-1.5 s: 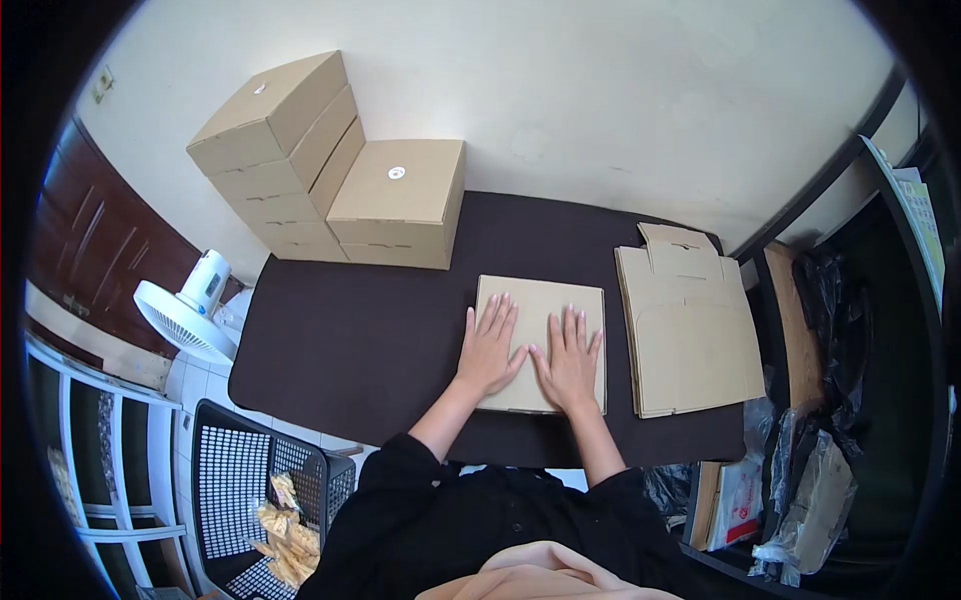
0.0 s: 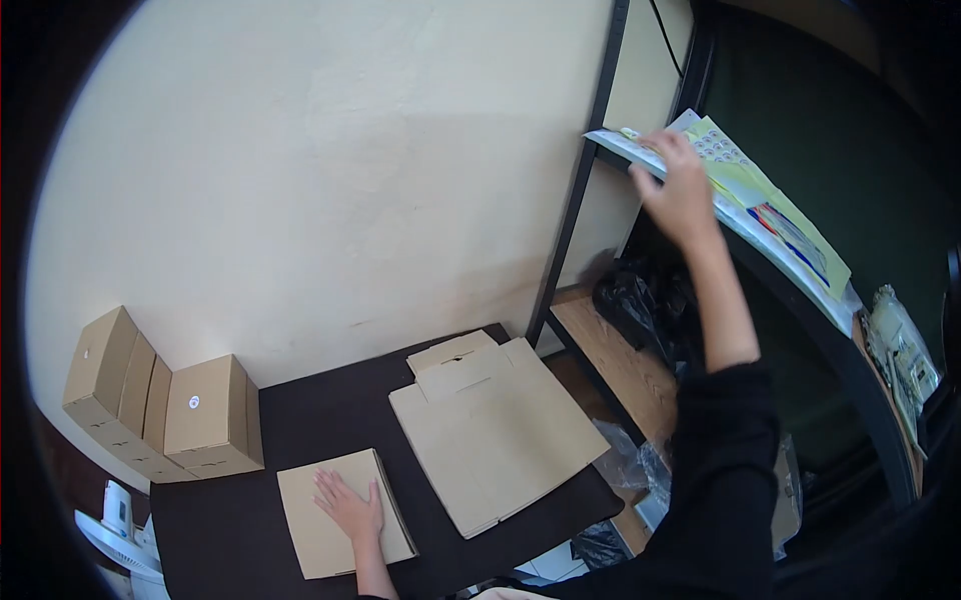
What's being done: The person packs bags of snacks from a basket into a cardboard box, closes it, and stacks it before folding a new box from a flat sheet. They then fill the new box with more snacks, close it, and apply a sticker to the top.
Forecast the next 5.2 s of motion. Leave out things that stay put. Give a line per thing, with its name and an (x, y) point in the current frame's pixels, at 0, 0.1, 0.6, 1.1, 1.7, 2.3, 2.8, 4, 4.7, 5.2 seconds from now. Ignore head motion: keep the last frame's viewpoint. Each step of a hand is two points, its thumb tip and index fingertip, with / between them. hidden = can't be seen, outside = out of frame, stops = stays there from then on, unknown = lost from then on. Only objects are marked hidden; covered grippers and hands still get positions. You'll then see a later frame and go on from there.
right hand: (642, 166)/(644, 144) (677, 126)/(676, 108) (691, 148)/(687, 146) (671, 150)/(667, 151) (672, 151)/(666, 151) (657, 148)/(656, 146) (655, 153)/(650, 149) (648, 150)/(650, 148) stops

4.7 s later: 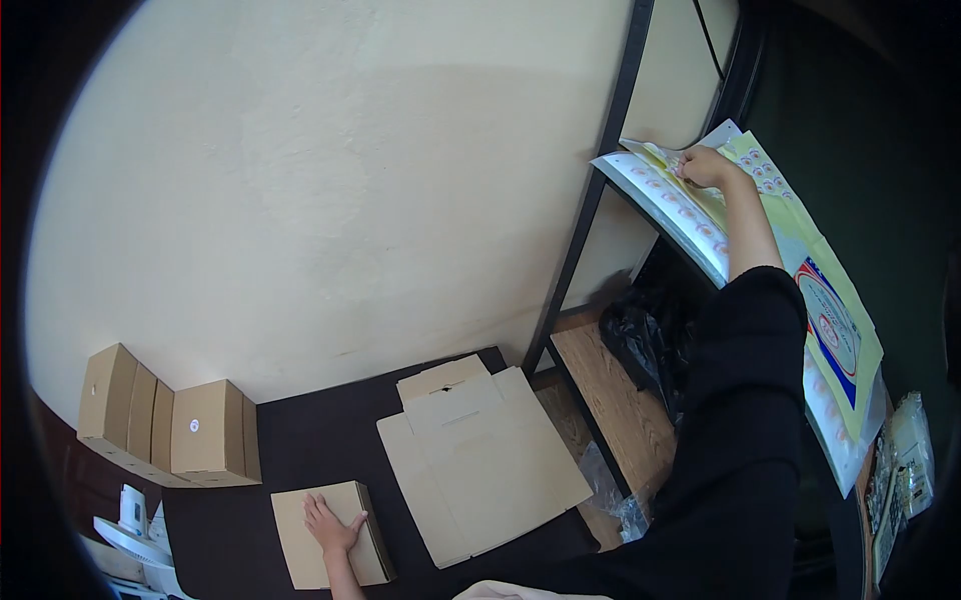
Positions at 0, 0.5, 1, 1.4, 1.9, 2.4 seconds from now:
small round sticker: (677, 167) (680, 172) (682, 177) (685, 177) (684, 143) (366, 420)
yellow sticker backing strip: (667, 160) (668, 160) (670, 159) (673, 162) (662, 152) (520, 281)
right hand: (678, 173)/(679, 175) (678, 174)/(676, 174) (680, 176)/(675, 175) (683, 173)/(682, 176) (681, 136)/(680, 143) (371, 422)/(373, 412)

